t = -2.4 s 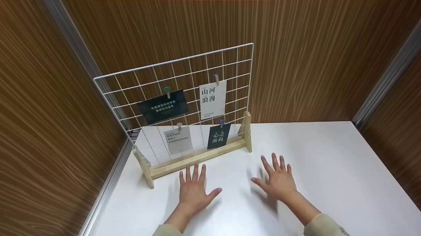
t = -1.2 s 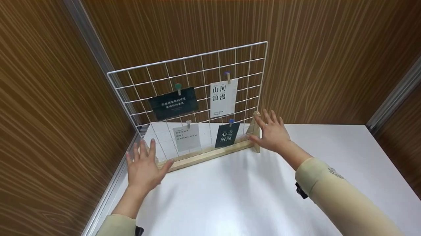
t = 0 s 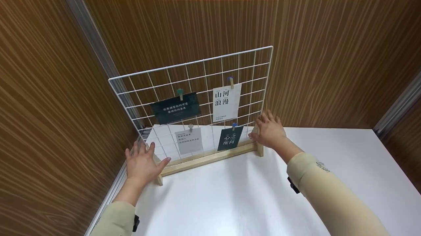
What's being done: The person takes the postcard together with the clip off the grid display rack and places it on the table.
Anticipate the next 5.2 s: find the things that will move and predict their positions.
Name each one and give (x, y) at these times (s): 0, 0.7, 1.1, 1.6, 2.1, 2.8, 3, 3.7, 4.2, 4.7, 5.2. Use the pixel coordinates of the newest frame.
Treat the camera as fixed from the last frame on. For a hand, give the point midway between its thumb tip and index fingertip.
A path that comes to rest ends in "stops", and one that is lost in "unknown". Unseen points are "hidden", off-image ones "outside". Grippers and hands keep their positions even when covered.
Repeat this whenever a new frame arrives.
left hand: (164, 149) (165, 148) (165, 148) (166, 148) (166, 148) (166, 148) (166, 148) (166, 148) (165, 149) (165, 147) (161, 137)

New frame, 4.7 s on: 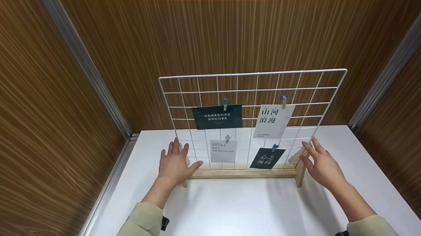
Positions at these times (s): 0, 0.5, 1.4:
left hand: (198, 151) (196, 142) (201, 117)
right hand: (305, 149) (309, 147) (281, 118)

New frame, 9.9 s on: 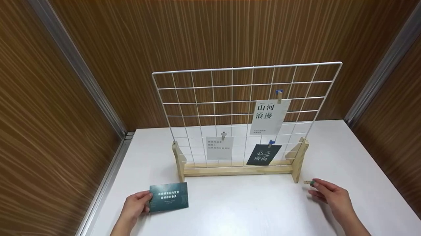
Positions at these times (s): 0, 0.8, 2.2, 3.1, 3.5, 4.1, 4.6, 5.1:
wooden clip with green decoration: (309, 182) (308, 185) (307, 187) (307, 194) stops
left hand: (156, 192) (149, 193) (147, 192) (164, 169) (182, 154) (215, 135) (240, 121) (258, 114)
right hand: (314, 179) (314, 183) (315, 187) (316, 181) (323, 160) (316, 124) (297, 103) (283, 94)

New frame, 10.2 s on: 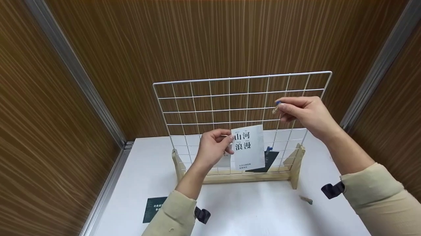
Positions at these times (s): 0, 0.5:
right hand: (281, 104) (285, 112)

